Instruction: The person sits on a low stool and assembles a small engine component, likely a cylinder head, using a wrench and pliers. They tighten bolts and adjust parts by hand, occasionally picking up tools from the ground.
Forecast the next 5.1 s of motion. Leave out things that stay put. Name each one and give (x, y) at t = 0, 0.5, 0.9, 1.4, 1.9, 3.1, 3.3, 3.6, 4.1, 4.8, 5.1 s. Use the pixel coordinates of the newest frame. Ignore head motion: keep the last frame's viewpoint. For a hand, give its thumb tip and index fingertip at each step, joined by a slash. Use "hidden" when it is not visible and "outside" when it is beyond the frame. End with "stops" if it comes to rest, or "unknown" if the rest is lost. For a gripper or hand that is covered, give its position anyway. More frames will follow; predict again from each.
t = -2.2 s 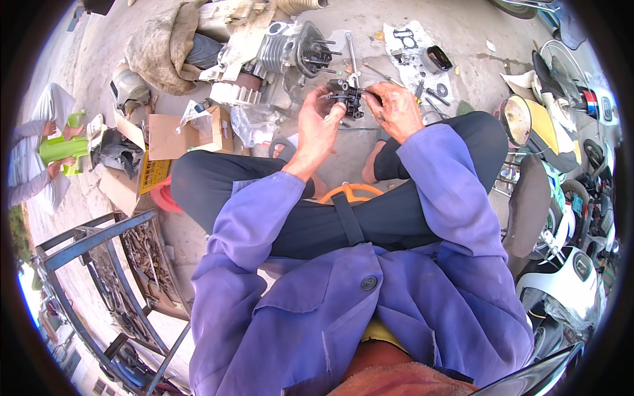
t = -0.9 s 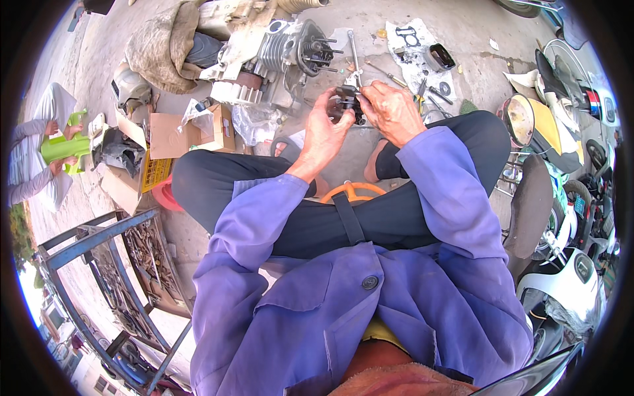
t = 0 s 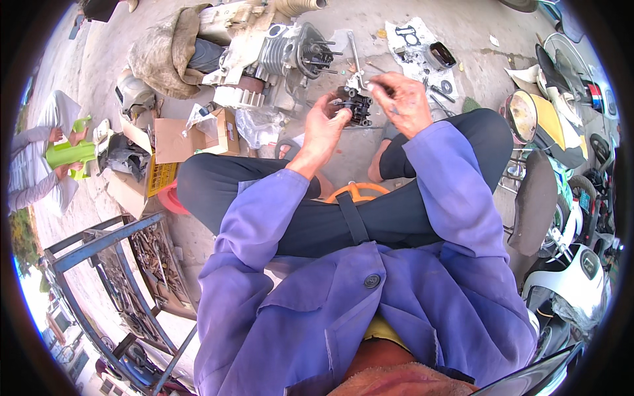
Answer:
black and silver rocker arm assembly: (353, 106) (336, 98) (336, 95) (338, 93) (341, 91) (341, 97) stops
left hand: (347, 113)/(340, 95) (329, 106)/(329, 85) (328, 104)/(326, 86) (334, 104)/(322, 82) (344, 104)/(323, 79) (344, 108)/(330, 79) (345, 110)/(331, 79) (349, 112)/(333, 79) (338, 102)/(333, 82) (337, 98)/(335, 81) (342, 97)/(334, 80)
right hand: (374, 88)/(374, 85) (378, 90)/(377, 83) (369, 107)/(369, 99) (366, 114)/(368, 107) (364, 113)/(371, 109) (367, 113)/(367, 106) (368, 116)/(367, 108) (367, 114)/(368, 109) (365, 110)/(366, 104) (357, 121)/(358, 113) (358, 122)/(358, 115)

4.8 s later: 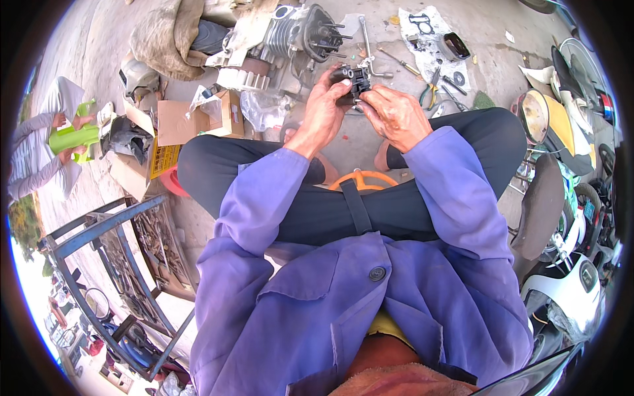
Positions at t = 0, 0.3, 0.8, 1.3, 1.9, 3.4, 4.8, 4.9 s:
black and silver rocker arm assembly: (351, 83) (349, 83) (347, 84) (345, 83) (344, 84) (345, 72) (352, 68) (353, 67)
left hand: (345, 82)/(343, 65) (350, 82)/(343, 64) (354, 87)/(341, 67) (352, 85)/(338, 67) (348, 83)/(337, 67) (338, 72)/(335, 58) (356, 71)/(340, 54) (356, 71)/(342, 53)
right hand: (365, 108)/(366, 99) (366, 109)/(366, 102) (363, 111)/(365, 107) (361, 110)/(362, 104) (360, 110)/(360, 103) (388, 81)/(386, 73) (413, 54)/(409, 49) (413, 54)/(408, 49)

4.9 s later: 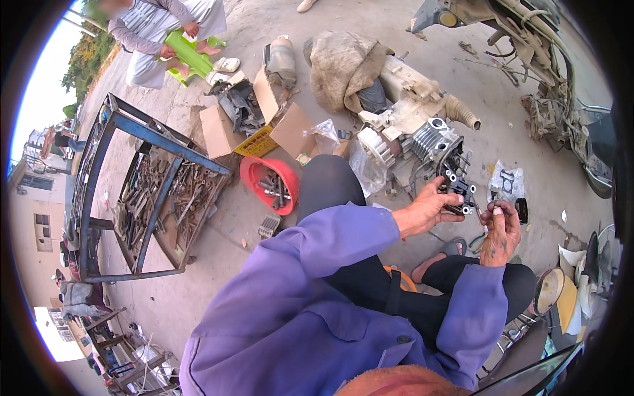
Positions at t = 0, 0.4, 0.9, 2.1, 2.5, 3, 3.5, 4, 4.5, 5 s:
black and silver rocker arm assembly: (457, 194) (461, 192) (456, 193) (452, 184) (455, 184) (457, 184) (457, 185) (458, 184) (459, 186) (470, 206)
small dark metal shaft part: (484, 213) (487, 204) (490, 193) (482, 183) (484, 187) (480, 190) (480, 193) (479, 192) (476, 190) hidden
left hand: (460, 199)/(453, 179) (461, 196)/(460, 178) (455, 197)/(457, 180) (444, 184)/(465, 177) (448, 192)/(462, 168) (444, 178)/(461, 169) (443, 174)/(463, 174) (445, 175)/(464, 174) (456, 193)/(462, 168) (468, 224)/(477, 191)
right hand: (499, 208)/(498, 203) (512, 201)/(517, 190) (487, 196)/(490, 188) (482, 186)/(483, 182) (487, 188)/(485, 183) (487, 189)/(485, 183) (488, 190)/(486, 186) (488, 190)/(487, 184) (484, 192)/(480, 187) (491, 204)/(485, 196)

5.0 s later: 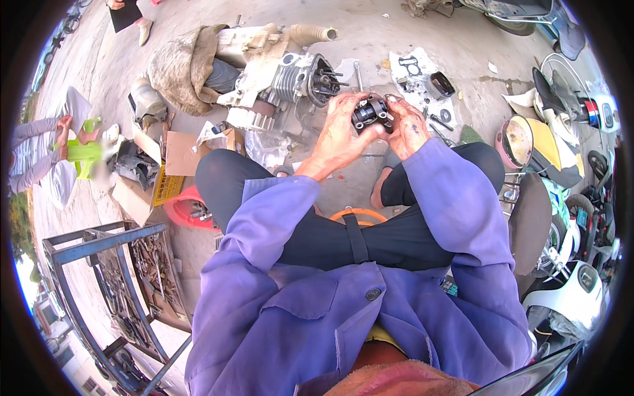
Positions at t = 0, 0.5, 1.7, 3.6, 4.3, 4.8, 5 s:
black and silver rocker arm assembly: (371, 115) (364, 110) (366, 126) (346, 106) stops
left hand: (379, 133)/(368, 96) (368, 117)/(346, 89) (365, 132)/(361, 115) (346, 111)/(336, 90) (350, 112)/(338, 89) (356, 115)/(339, 90) (359, 117)/(341, 92)
right hand: (393, 99)/(383, 95) (391, 96)/(386, 96) (384, 88)/(376, 87) (380, 91)/(375, 88) (379, 92)/(375, 90) (374, 100)/(378, 94) (373, 101)/(378, 93)

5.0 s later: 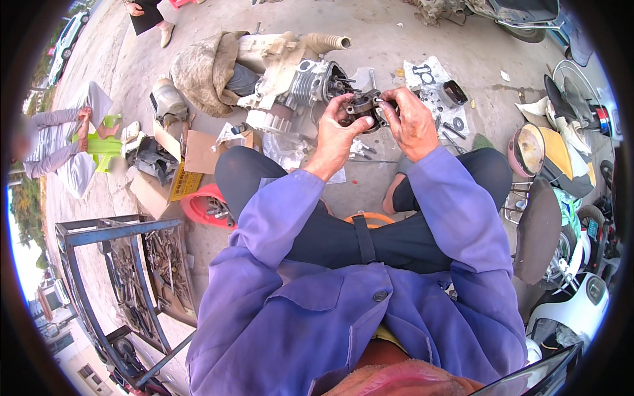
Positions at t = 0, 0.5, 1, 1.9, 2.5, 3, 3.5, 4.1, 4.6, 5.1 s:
black and silver rocker arm assembly: (361, 110) (360, 110) (361, 112) (364, 119) (369, 129) (367, 148) (358, 150) (349, 150) (338, 148) (338, 147)
left hand: (370, 121)/(354, 97) (374, 125)/(356, 99) (373, 126)/(356, 100) (372, 130)/(358, 104) (370, 138)/(358, 116) (366, 152)/(357, 136) (353, 151)/(351, 140) (341, 152)/(341, 144) (330, 150)/(331, 141) (329, 150)/(331, 141)
right hand: (383, 106)/(388, 98) (384, 111)/(389, 105) (385, 110)/(390, 109) (387, 111)/(385, 112) (386, 117)/(388, 120) (384, 134)/(384, 137) (378, 119)/(378, 117) (341, 103)/(348, 101) (333, 96)/(335, 100) (334, 95)/(335, 100)

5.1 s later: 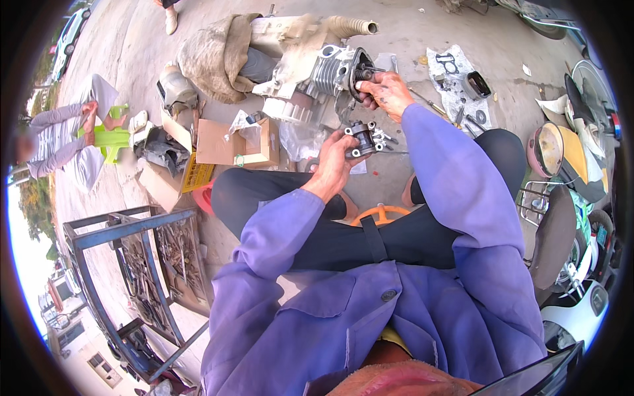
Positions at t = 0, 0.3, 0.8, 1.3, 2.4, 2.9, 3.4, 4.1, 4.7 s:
black and silver rocker arm assembly: (363, 140) (360, 139) (361, 139) (361, 138) (368, 138) (368, 137) (360, 135) (343, 151) (357, 153)
left hand: (353, 143)/(354, 132) (352, 143)/(354, 132) (352, 143)/(350, 132) (354, 140)/(356, 130) (360, 141)/(361, 131) (360, 140)/(362, 129) (353, 138)/(353, 129) (334, 154)/(338, 135) (346, 158)/(348, 138)
right hand: (359, 83)/(360, 89) (359, 85)/(360, 94) (358, 86)/(360, 96) (359, 86)/(362, 97) (361, 86)/(364, 96) (362, 86)/(362, 96) (408, 72)/(409, 74) (405, 148)/(406, 143) (443, 133)/(459, 134)

